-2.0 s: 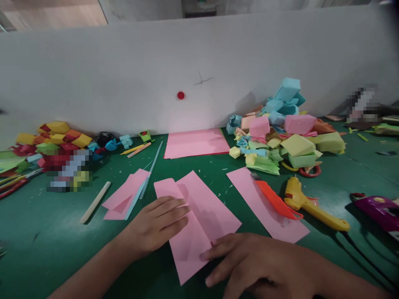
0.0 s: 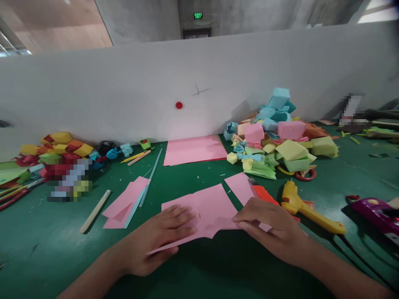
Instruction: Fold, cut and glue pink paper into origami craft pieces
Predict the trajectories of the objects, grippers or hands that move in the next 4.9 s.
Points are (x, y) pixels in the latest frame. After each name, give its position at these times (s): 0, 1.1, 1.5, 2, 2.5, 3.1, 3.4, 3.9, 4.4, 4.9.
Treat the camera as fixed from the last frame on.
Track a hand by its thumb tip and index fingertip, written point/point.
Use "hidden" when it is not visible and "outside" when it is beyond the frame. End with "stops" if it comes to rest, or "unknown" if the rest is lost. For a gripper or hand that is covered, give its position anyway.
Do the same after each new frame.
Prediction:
square pink paper sheet: (199, 216) (209, 220) (203, 223) (206, 225) stops
left hand: (177, 248)/(200, 228) (192, 247)/(208, 235) (195, 247)/(202, 232) (193, 248)/(205, 232) (192, 249)/(204, 222) (193, 248)/(204, 222) (193, 247)/(205, 222) (194, 255)/(205, 221) (195, 270)/(204, 222) unknown
right hand: (240, 221)/(233, 224) (233, 211)/(221, 209) (233, 217)/(221, 209) (225, 260)/(209, 231) (226, 260)/(211, 231) (229, 262)/(212, 231) (228, 259)/(211, 229) (229, 262)/(211, 225) unknown

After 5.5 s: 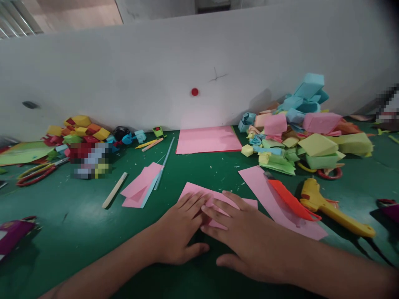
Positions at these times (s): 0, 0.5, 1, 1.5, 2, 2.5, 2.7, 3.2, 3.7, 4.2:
square pink paper sheet: (215, 208) (218, 213) (218, 214) (212, 203) (211, 203) (215, 200) stops
right hand: (215, 266)/(201, 227) (250, 262)/(234, 247) (261, 264)/(253, 258) (237, 230)/(223, 225) (242, 226)/(229, 226) (238, 210)/(234, 217) (238, 213)/(235, 219) (241, 211)/(239, 218) (242, 208)/(240, 213) (240, 213)/(241, 218)

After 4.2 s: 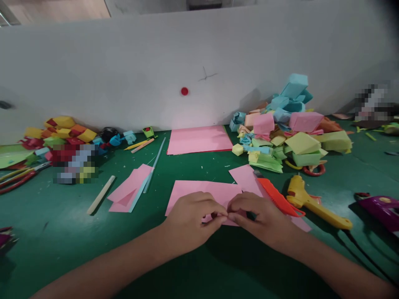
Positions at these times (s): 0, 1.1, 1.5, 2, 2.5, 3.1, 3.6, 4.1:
square pink paper sheet: (205, 200) (206, 201) (203, 209) (194, 206) (203, 226) (214, 228) (211, 225) (212, 219)
left hand: (225, 214)/(228, 219) (184, 170)/(181, 179) (171, 167)/(171, 167) (177, 176)/(179, 178) (197, 231)/(213, 211) (210, 239)/(214, 203) (208, 223)/(205, 193) (214, 260)/(224, 222)
right hand: (229, 214)/(230, 219) (236, 204)/(229, 193) (241, 202)/(231, 184) (250, 212)/(239, 215) (261, 240)/(234, 236) (254, 227)/(248, 236) (244, 210)/(235, 214) (244, 207)/(232, 202)

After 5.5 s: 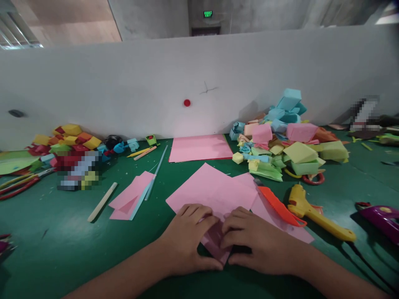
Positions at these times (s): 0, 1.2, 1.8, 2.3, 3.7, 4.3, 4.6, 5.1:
left hand: (224, 274)/(220, 226) (211, 226)/(212, 228) (208, 218)/(206, 226) (206, 214)/(211, 211) (209, 224)/(217, 220) (203, 228)/(213, 223) (192, 234)/(207, 226) (190, 231)/(199, 233)
right hand: (227, 264)/(224, 254) (230, 229)/(216, 216) (228, 223)/(220, 215) (228, 227)/(214, 215) (228, 224)/(216, 211) (228, 225)/(216, 209) stops

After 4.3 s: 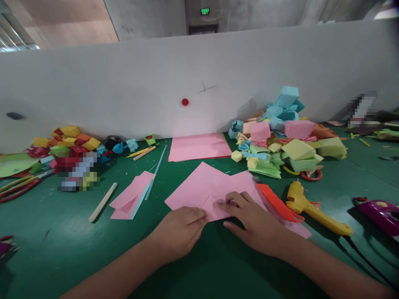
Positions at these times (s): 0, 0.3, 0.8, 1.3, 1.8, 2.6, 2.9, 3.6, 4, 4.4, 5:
square pink paper sheet: (209, 194) (210, 195) (209, 195) (210, 196) (209, 195) (209, 196) (209, 196) (211, 202) stops
left hand: (203, 226)/(212, 220) (192, 232)/(206, 224) (190, 229)/(198, 231) (193, 228)/(198, 230) (193, 228)/(201, 229) (191, 227)/(197, 231) (198, 229)/(198, 225) (198, 231)/(204, 227) (195, 224)/(196, 226) (197, 228)/(201, 226) (196, 227)/(204, 221)
right hand: (227, 222)/(215, 207) (226, 222)/(214, 206) (227, 222)/(214, 205) (223, 243)/(207, 222) (219, 249)/(205, 223) (248, 221)/(247, 226) (246, 229)/(235, 225) (242, 255)/(219, 233) (246, 261)/(226, 242) (234, 264)/(223, 250) (232, 257)/(218, 241)

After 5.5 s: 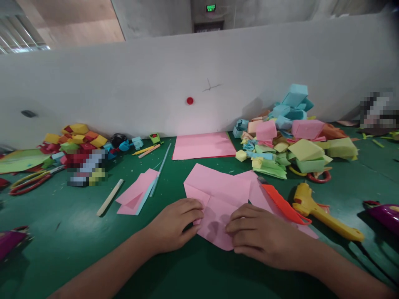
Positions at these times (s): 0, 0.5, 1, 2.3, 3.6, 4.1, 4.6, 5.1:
left hand: (199, 225)/(207, 220) (202, 229)/(209, 225) (207, 244)/(217, 230) (213, 261)/(223, 233) (210, 247)/(222, 235) (209, 249)/(216, 246) (205, 257)/(216, 244) (205, 258)/(217, 243)
right hand: (234, 249)/(229, 249) (228, 224)/(228, 228) (229, 213)/(225, 216) (234, 232)/(226, 227) (235, 226)/(228, 228) (236, 225)/(228, 226) (236, 222)/(228, 225) (235, 221)/(228, 224)

